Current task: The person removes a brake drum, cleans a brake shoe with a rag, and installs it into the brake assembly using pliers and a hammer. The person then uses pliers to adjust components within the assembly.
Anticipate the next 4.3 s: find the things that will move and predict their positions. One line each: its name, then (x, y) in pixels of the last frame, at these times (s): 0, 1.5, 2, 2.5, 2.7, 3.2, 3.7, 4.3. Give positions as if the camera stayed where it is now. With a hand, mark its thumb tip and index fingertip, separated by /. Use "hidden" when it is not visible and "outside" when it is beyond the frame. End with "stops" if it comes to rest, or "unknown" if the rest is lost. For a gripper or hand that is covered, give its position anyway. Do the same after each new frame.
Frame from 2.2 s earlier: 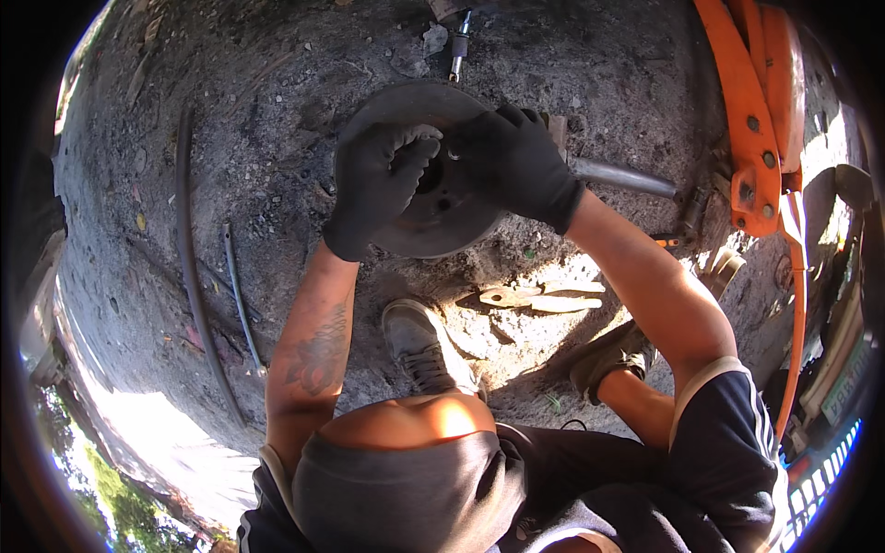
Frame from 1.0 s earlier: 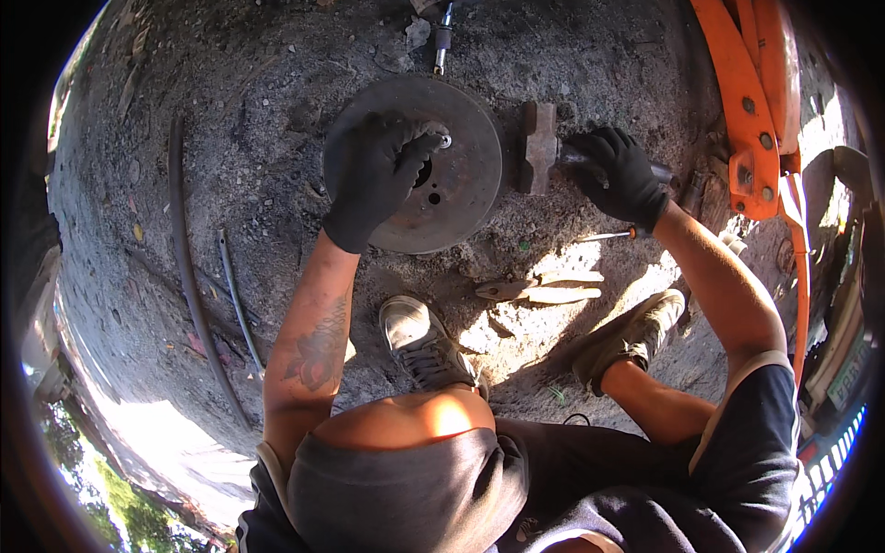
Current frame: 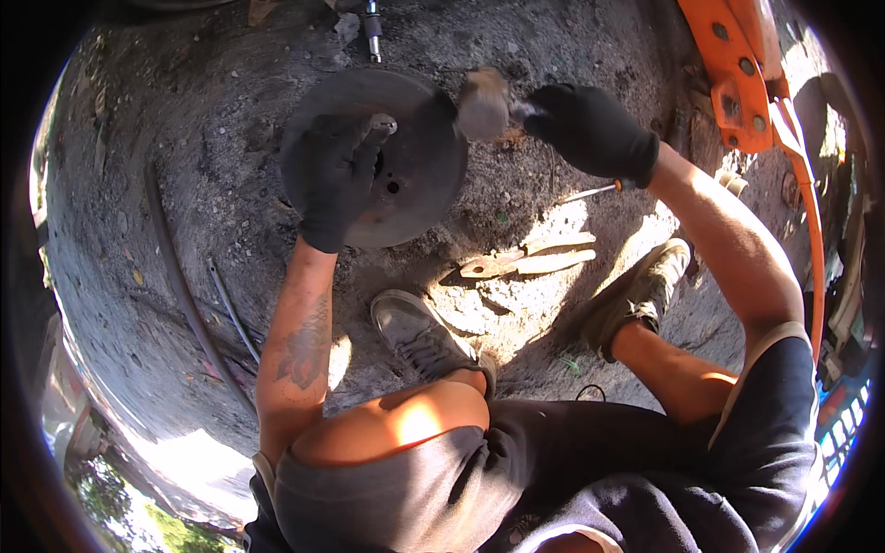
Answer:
short sledgehammer with metal handle: (517, 111) (405, 123) (408, 122) (415, 128) (436, 106) (459, 90) (496, 101) (518, 119)
small round silver retainer washer: (390, 126) hidden hidden hidden (395, 123) (377, 117) (352, 109) (368, 121)
left hand: (385, 133)/(381, 121) (369, 138)/(355, 103) (369, 142)/(360, 115) (377, 142)/(370, 112) (396, 148)/(385, 122) (387, 129)/(391, 114) (323, 115)/(356, 111) (337, 127)/(362, 119)
right hand: (533, 131)/(530, 112) (428, 157)/(440, 119) (428, 155)/(440, 123) (435, 157)/(438, 125) (447, 139)/(452, 111) (469, 112)/(476, 89) (480, 107)/(469, 68) (371, 141)/(362, 108)

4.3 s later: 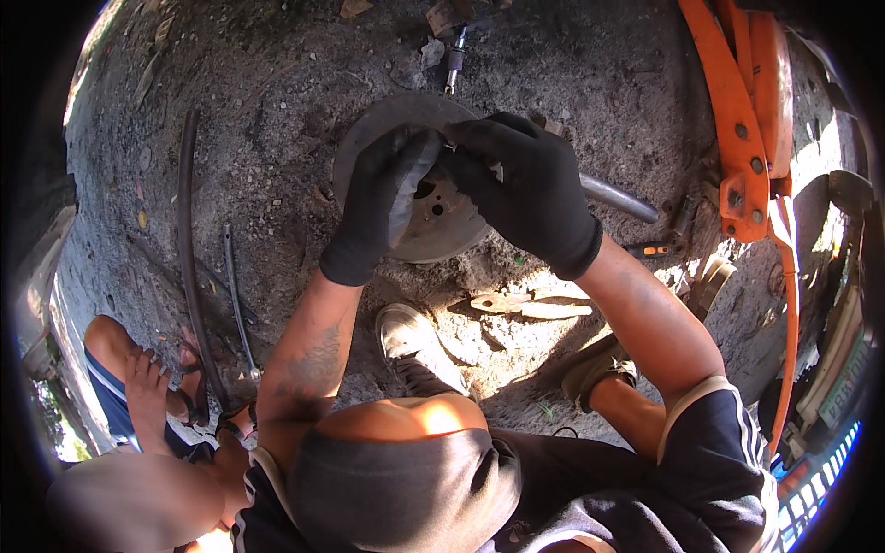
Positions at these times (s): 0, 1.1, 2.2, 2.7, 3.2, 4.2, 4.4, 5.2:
short sledgehammer with metal handle: (592, 187) (592, 187) (592, 187) (592, 187) (592, 187) (558, 168) (582, 135) (580, 165)
left hand: (419, 142)/(438, 142) (409, 151)/(415, 140) (406, 160)/(407, 158) (417, 163)/(417, 161) (427, 165)/(434, 148) (434, 152)/(435, 142) (429, 155)/(427, 146) (414, 158)/(414, 146)
right hand: (455, 164)/(455, 134) (433, 177)/(434, 136) (467, 160)/(454, 147) (464, 167)/(452, 152) (454, 175)/(441, 159) (560, 178)/(557, 165) (549, 158)/(548, 156) (474, 162)/(483, 168)

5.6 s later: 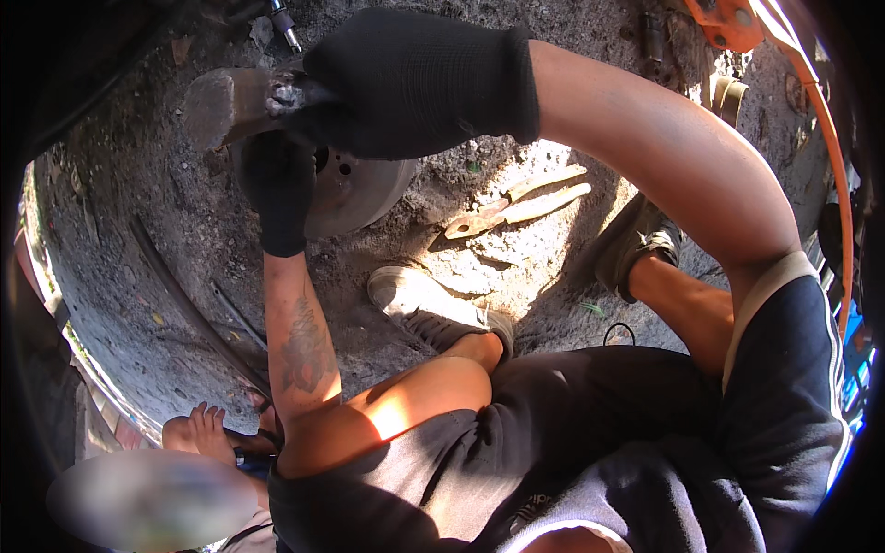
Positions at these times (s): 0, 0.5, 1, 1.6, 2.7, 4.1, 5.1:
short sledgehammer with metal handle: (281, 95) (287, 114) (282, 127) (421, 30) (480, 52) stops
left hand: (300, 135)/(293, 135) (300, 140)/(293, 131) (306, 142)/(291, 120) (298, 126)/(298, 110) (262, 136)/(285, 100) (289, 136)/(294, 131) (313, 122)/(312, 114)
right hand: (306, 133)/(341, 116) (318, 152)/(311, 120) (313, 161)/(284, 105) (433, 52)/(443, 33) (287, 159)/(268, 126) (348, 99)/(330, 96) (345, 107)/(328, 101)

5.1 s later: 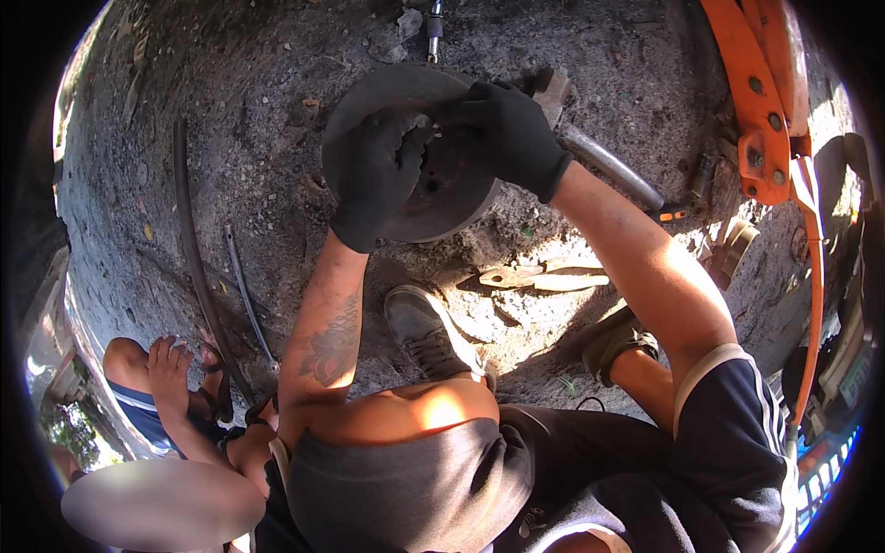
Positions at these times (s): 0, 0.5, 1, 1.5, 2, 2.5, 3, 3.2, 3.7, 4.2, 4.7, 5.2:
small round silver retainer washer: (436, 130) (438, 128) (440, 125) (433, 118) hidden hidden hidden (448, 112) stops
thin metal hold-down pin: hidden hidden (431, 122) (422, 119) (407, 125) (416, 137) hidden hidden hidden hidden hidden hidden
left hand: (422, 130)/(423, 122) (429, 135)/(427, 125) (421, 122)/(425, 119) (402, 116)/(413, 114) (389, 121)/(396, 123) (395, 125)/(405, 131) (425, 109)/(422, 96) (427, 46)/(429, 28) outside (380, 5)/outside (358, 73)/(349, 51) (431, 14)/outside
right hand: (455, 133)/(443, 119) (456, 130)/(440, 122) (452, 138)/(435, 115) (434, 137)/(428, 107) (459, 131)/(450, 111) (459, 120)/(453, 110) (486, 121)/(448, 82) (497, 63)/(455, 27) (497, 67)/(476, 51) (442, 94)/(431, 86) (420, 91)/(394, 87) (480, 46)/(467, 39)

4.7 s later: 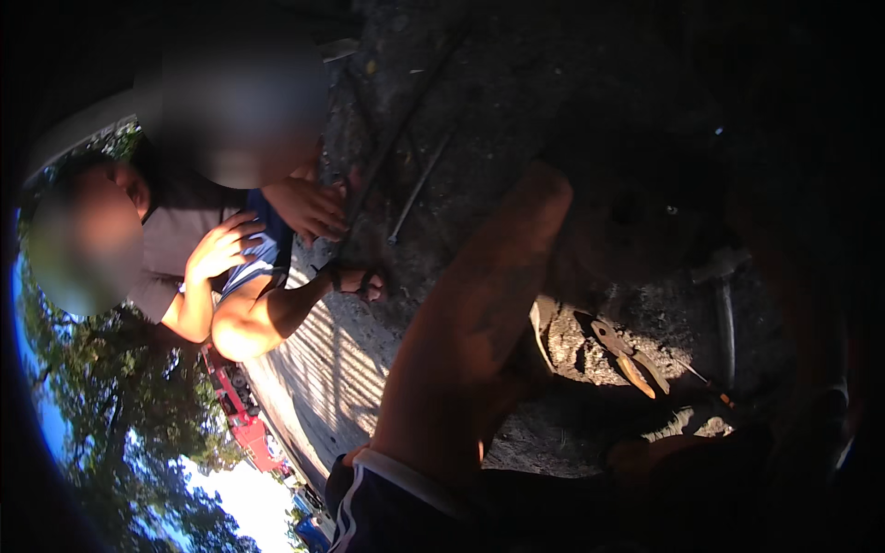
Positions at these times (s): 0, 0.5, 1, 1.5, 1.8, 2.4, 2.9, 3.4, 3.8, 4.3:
curved brake shoe with adjuster rod: hidden hidden hidden hidden (790, 206) (791, 208) (781, 200) (782, 202) (780, 209) (773, 201)
left hand: (626, 118)/(631, 97) (704, 132)/(712, 112) (708, 119)/(704, 102) (762, 148)/(765, 129) (779, 223)/(781, 202) (755, 197)/(757, 192) (746, 192)/(751, 182) (734, 158)/(734, 142) (692, 102)/(723, 91) (704, 100)/(720, 105)
right hand: (654, 170)/(639, 150) (713, 180)/(708, 165) (713, 206)/(711, 190) (779, 199)/(780, 185) (812, 193)/(816, 180) (810, 211)/(797, 208) (793, 207)/(784, 199) (819, 226)/(811, 222) (806, 217)/(797, 223) (803, 221)/(797, 220)

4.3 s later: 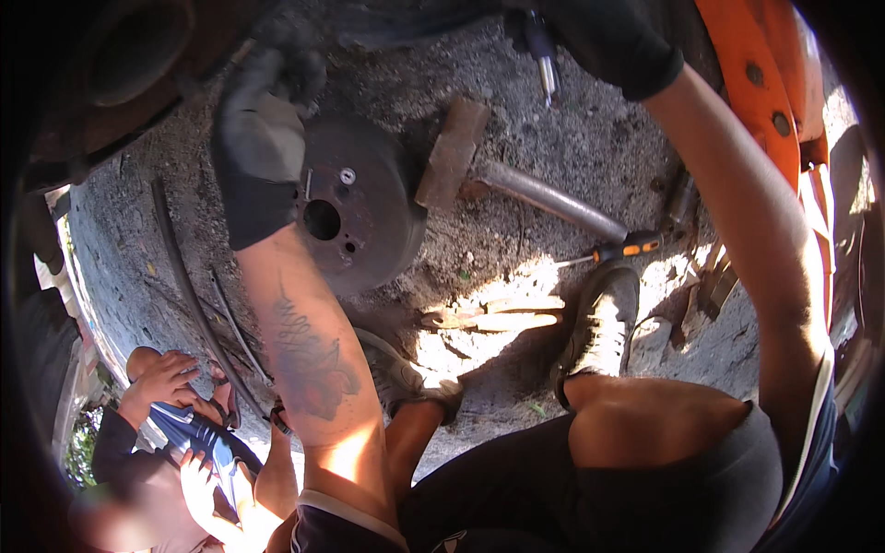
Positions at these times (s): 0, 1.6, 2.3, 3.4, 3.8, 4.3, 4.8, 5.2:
thin metal hold-down pin: (307, 181) hidden hidden (319, 63) (316, 65) (327, 61) hidden hidden
curved brake shoe with adjuster rod: (422, 22) (440, 8) (424, 0) outside outside outside (413, 2) (414, 2)
left hand: (249, 62)/(280, 35) (334, 32)/(352, 21) (327, 20)/(335, 16) (260, 30)/(271, 14) (256, 29)/(263, 16) (250, 29)/(264, 8) (250, 39)/(266, 26) (250, 28)/(261, 20)

